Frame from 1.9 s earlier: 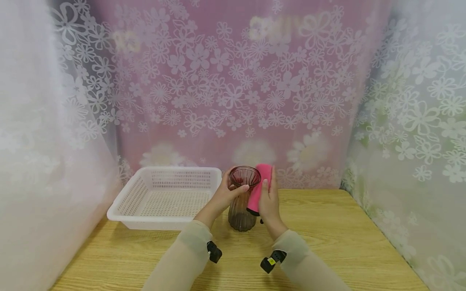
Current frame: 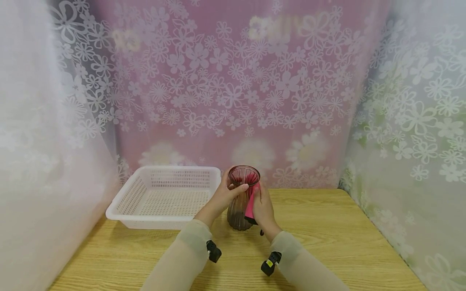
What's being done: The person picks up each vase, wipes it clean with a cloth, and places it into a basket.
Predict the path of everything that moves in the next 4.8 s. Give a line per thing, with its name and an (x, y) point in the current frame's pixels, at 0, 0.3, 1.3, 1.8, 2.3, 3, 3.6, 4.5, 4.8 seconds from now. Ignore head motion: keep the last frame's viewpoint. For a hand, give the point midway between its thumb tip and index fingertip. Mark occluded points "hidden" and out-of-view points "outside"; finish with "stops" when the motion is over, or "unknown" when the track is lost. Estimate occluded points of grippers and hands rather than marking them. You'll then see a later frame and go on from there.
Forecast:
pink cloth with black trim: (252, 200) (253, 204) (255, 213) (257, 214) (263, 213) (269, 198) (270, 187) (257, 187) (255, 188)
right hand: (262, 181) (259, 184) (261, 194) (262, 195) (269, 194) (277, 178) (284, 167) (275, 171) (272, 173)

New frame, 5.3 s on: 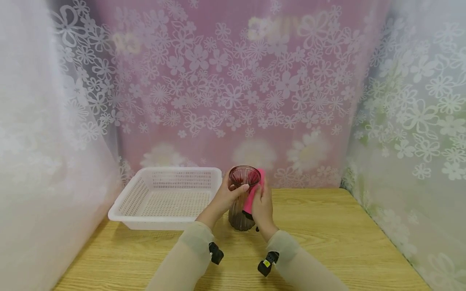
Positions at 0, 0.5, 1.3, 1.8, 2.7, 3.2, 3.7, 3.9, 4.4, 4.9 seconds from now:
pink cloth with black trim: (253, 194) (252, 200) (254, 205) (254, 208) (256, 215) (260, 214) (265, 210) (268, 206) (272, 198) (272, 191)
right hand: (266, 177) (264, 181) (264, 187) (264, 191) (264, 197) (266, 198) (273, 193) (277, 190) (282, 180) (282, 172)

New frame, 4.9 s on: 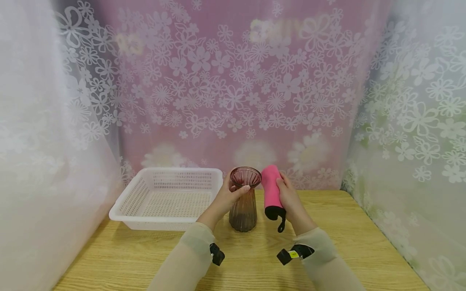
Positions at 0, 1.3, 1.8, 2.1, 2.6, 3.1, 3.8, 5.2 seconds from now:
pink cloth with black trim: (272, 192) (257, 188) (257, 188) (255, 191) (254, 195) (252, 201) (253, 206) (256, 215)
right hand: (283, 174) (274, 172) (273, 174) (272, 176) (268, 180) (264, 182) (264, 188) (264, 201)

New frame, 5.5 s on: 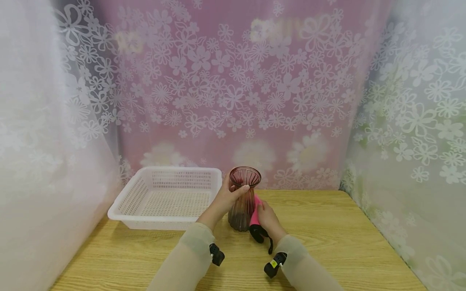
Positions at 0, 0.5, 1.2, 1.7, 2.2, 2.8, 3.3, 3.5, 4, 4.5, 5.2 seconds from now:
pink cloth with black trim: (256, 216) (260, 216) (266, 207) (269, 202) (270, 200) (271, 199) (273, 198) (274, 196) (273, 194) (270, 193) (263, 188)
right hand: (264, 200) (267, 199) (273, 190) (276, 186) (278, 184) (279, 182) (281, 181) (282, 179) (282, 176) (279, 175) (276, 171)

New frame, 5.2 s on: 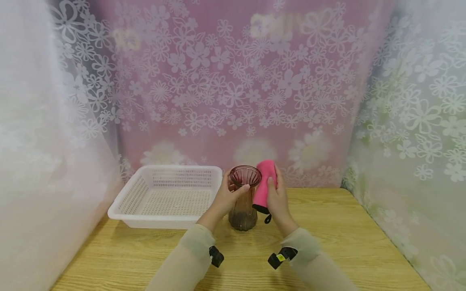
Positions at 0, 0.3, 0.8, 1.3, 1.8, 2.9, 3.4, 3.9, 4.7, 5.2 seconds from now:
pink cloth with black trim: (264, 187) (259, 186) (257, 186) (255, 191) (254, 198) (255, 208) (256, 211) (257, 214) (262, 214) (269, 206)
right hand: (277, 169) (274, 168) (271, 169) (266, 171) (259, 177) (261, 185) (262, 191) (263, 196) (268, 198) (275, 189)

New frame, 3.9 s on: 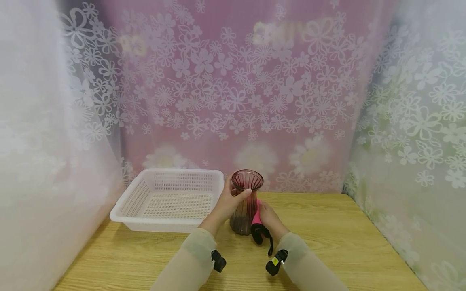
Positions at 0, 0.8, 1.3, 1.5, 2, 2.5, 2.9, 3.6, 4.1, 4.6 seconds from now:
pink cloth with black trim: (258, 218) (264, 219) (271, 210) (272, 205) (272, 195) (268, 187) (263, 187) (259, 190) (256, 197) (255, 203)
right hand: (264, 200) (269, 202) (277, 193) (280, 189) (284, 177) (283, 171) (279, 171) (275, 173) (268, 177) (264, 182)

